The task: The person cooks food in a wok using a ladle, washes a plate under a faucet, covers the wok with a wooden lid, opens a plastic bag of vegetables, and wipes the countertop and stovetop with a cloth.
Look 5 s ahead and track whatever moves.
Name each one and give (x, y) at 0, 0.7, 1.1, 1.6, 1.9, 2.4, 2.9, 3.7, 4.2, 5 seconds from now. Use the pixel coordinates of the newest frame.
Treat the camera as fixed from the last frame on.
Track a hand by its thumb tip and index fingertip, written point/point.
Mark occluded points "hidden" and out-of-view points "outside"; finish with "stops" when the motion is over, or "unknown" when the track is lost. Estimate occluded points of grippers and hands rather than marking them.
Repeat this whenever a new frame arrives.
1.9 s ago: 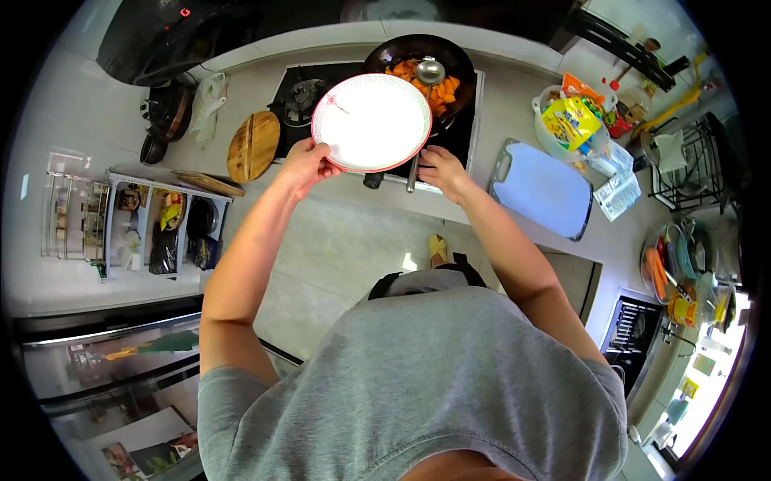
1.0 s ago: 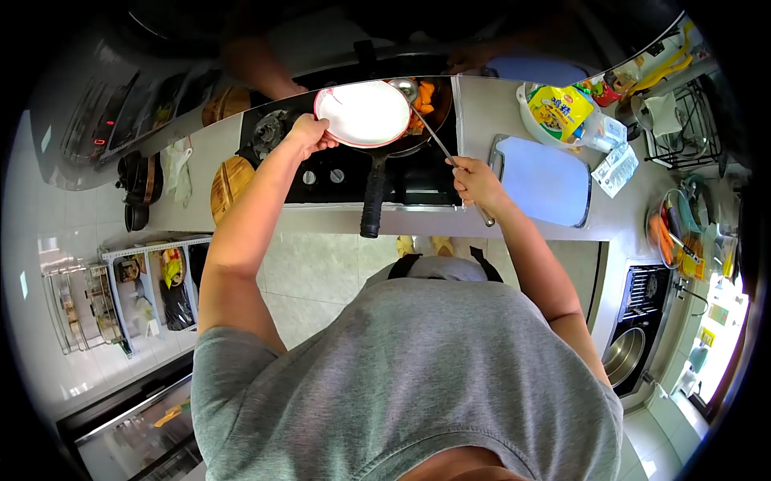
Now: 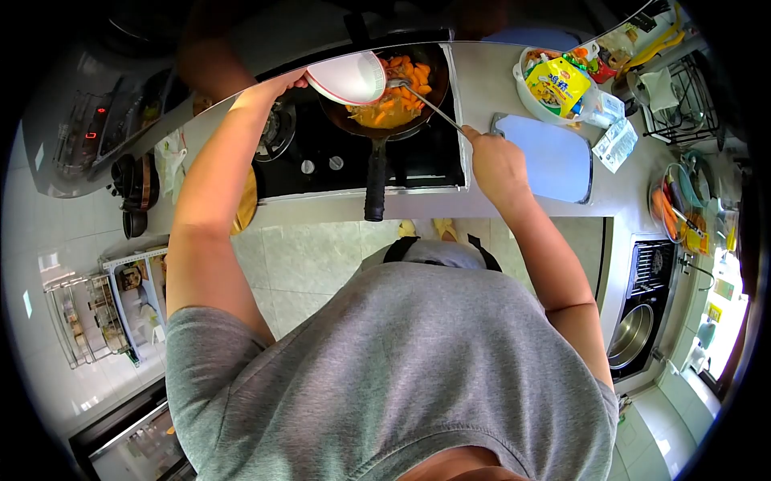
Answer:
white plate with red rim: (347, 78) (344, 75) (277, 106) (204, 164) (209, 148) (217, 136) (205, 141) stops
long metal ladle: (438, 111) (438, 121) (434, 115) (394, 123) (368, 133) (362, 130) (399, 98) (400, 153) (380, 110) (399, 89)
black wok with long handle: (388, 94) (388, 94) (388, 94) (388, 94) (388, 94) (388, 94) (388, 94) (372, 86) (369, 89) (362, 94)
left hand: (300, 42)/(303, 45) (302, 60)/(300, 59) (269, 146)/(275, 137) (209, 180)/(210, 176) (210, 163)/(213, 161) (218, 153)/(219, 150) (259, 165)/(265, 167) (374, 199)/(380, 205) (355, 199)/(361, 207) (358, 199)/(363, 203)
right hand: (483, 149)/(472, 132) (483, 157)/(475, 146) (485, 152)/(477, 139) (430, 186)/(430, 172) (392, 201)/(397, 183) (373, 199)/(384, 182) (420, 142)/(427, 128) (459, 194)/(446, 173) (419, 141)/(410, 125) (428, 133)/(425, 113)

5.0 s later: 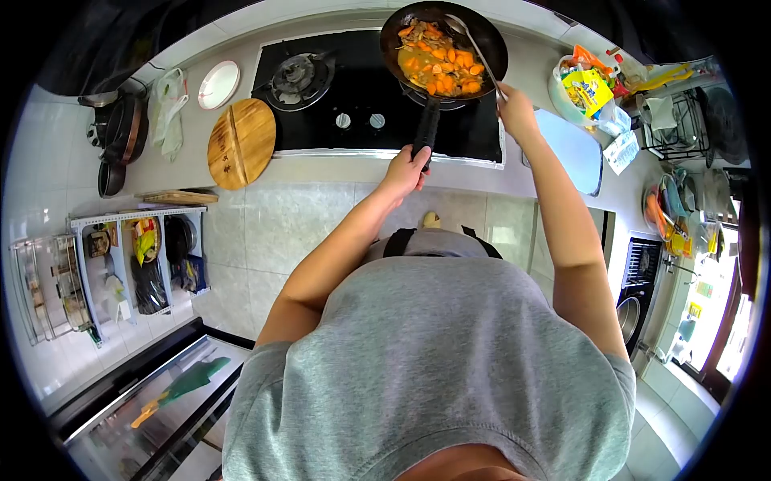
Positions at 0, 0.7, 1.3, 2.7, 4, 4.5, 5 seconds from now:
long metal ladle: (481, 57) (503, 104) (488, 77) (460, 79) (439, 84) (463, 82) (466, 92)
left hand: (429, 148)/(427, 156) (432, 147)/(430, 158) (440, 150)/(436, 158) (379, 121)/(379, 122) (366, 152)/(373, 156) (300, 159)/(308, 159) (285, 163)/(291, 165)
right hand: (500, 101)/(497, 84) (552, 143)/(540, 126) (505, 127)/(503, 115) (497, 133)/(491, 111) (468, 133)/(466, 117) (493, 144)/(492, 123) (479, 137)/(482, 118)

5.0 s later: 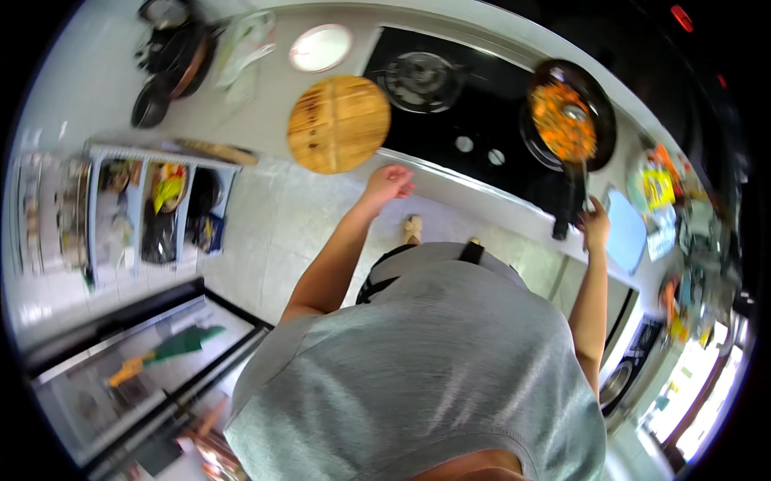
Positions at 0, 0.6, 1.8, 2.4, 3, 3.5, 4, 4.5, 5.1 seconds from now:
white plate with red rim: (320, 48) (320, 48) (532, 200) (619, 363) (630, 398) (629, 404) (626, 404) (630, 400) (631, 374)
left hand: (408, 172)/(410, 175) (311, 74)/(311, 79) (475, 216)/(480, 215) (621, 352)/(619, 353) (635, 384)/(633, 384) (630, 394)/(629, 392) (627, 394)/(627, 392) (628, 387)/(628, 384) (621, 368)/(619, 364)
right hand: (582, 211)/(587, 194) (613, 270)/(627, 252) (574, 377)/(587, 370) (579, 409)/(585, 405) (603, 430)/(605, 428) (623, 419)/(624, 416) (625, 419)/(626, 416) (612, 426)/(614, 425) (616, 367)/(621, 359)

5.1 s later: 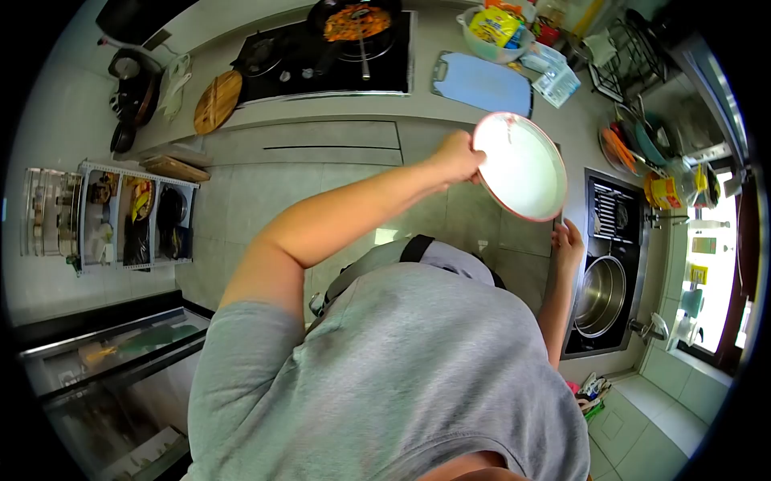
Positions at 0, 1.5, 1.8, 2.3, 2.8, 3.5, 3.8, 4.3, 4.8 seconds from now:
white plate with red rim: (519, 166) (318, 3) outside (270, 15) (205, 67) stops
long metal ladle: (363, 48) (379, 10) (372, 10) (357, 18) (323, 24) (301, 29) (311, 26) (316, 15) (331, 8)
left hand: (483, 157)/(480, 158) outside outside (253, 36)/(258, 34) (203, 79)/(205, 79) (209, 79)/(211, 78) (209, 80)/(211, 80) (203, 88)/(197, 93) (213, 103)/(207, 107)
right hand: (562, 232)/(565, 220) (400, 38)/(399, 31) (395, 37)/(393, 26) (381, 46)/(379, 35) (327, 55)/(336, 44) (299, 52)/(308, 44) (312, 47)/(320, 40) (318, 39)/(324, 31) (335, 28)/(341, 21)

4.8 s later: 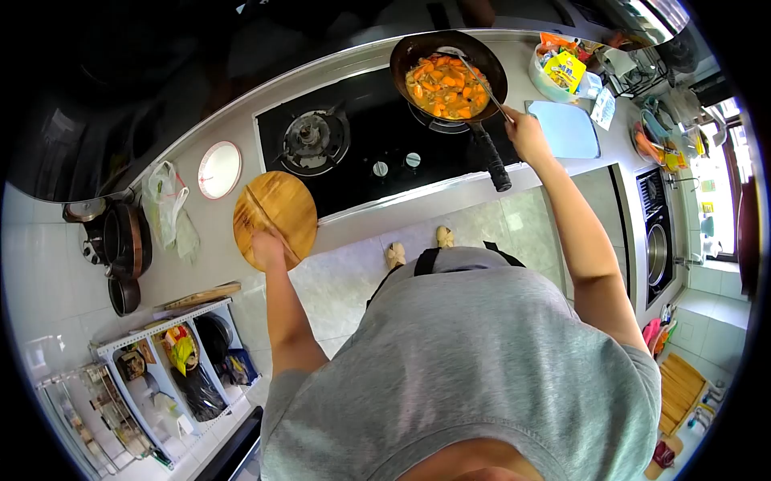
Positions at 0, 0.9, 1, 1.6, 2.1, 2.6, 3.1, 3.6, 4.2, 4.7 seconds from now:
long metal ladle: (484, 87) (503, 115) (509, 116) (507, 93) (482, 117) (495, 122) (501, 104) (518, 95) (504, 89) (531, 119)
left hand: (270, 228)/(260, 234) (272, 217)/(265, 227) (270, 217)/(266, 229) (449, 175)/(448, 180) (487, 172)/(489, 175) (482, 174)/(483, 177) (481, 174)/(483, 176) (481, 173)/(482, 176) (474, 173)/(476, 178) (475, 174)/(476, 178)
right hand: (509, 123)/(502, 108) (535, 164)/(526, 144) (555, 162)/(543, 142) (532, 137)/(524, 119) (498, 141)/(484, 127) (539, 170)/(527, 147) (532, 147)/(523, 128) (535, 134)/(530, 120) (554, 103)/(534, 92) (574, 140)/(560, 126)

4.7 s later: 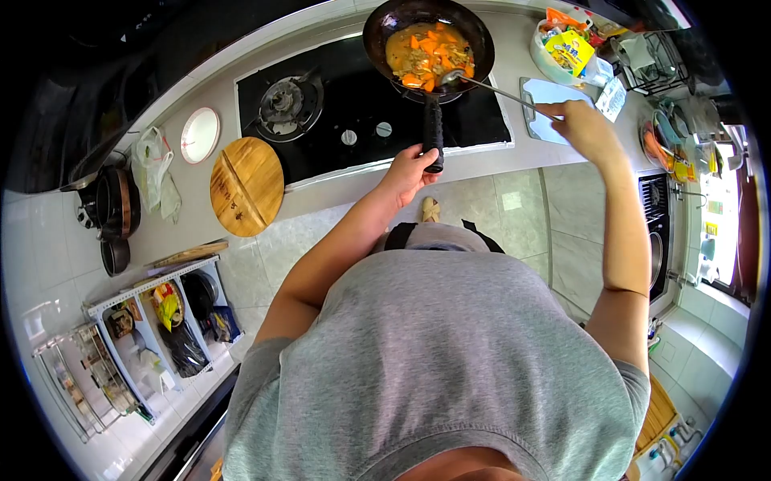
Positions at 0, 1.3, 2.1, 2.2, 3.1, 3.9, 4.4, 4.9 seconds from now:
long metal ladle: (506, 95) (463, 74) (473, 77) (476, 70) (559, 140) (576, 175) (570, 157) (560, 136)
round wooden lid: (247, 186) (238, 188) (237, 193) (231, 195) (412, 34) (430, 43) stops
left hand: (436, 150)/(439, 154) (257, 179)/(242, 185) (235, 200)/(232, 208) (231, 203)/(230, 212) (411, 30)/(394, 30) (435, 41)/(420, 41) (436, 35)/(417, 37) (384, 134)/(386, 126)
right hand: (557, 123)/(542, 106) (489, 122)/(486, 102) (486, 121)/(487, 103) (488, 118)/(486, 98) (553, 199)/(548, 178) (563, 223)/(561, 207) (559, 195)/(556, 181) (547, 160)/(545, 150)

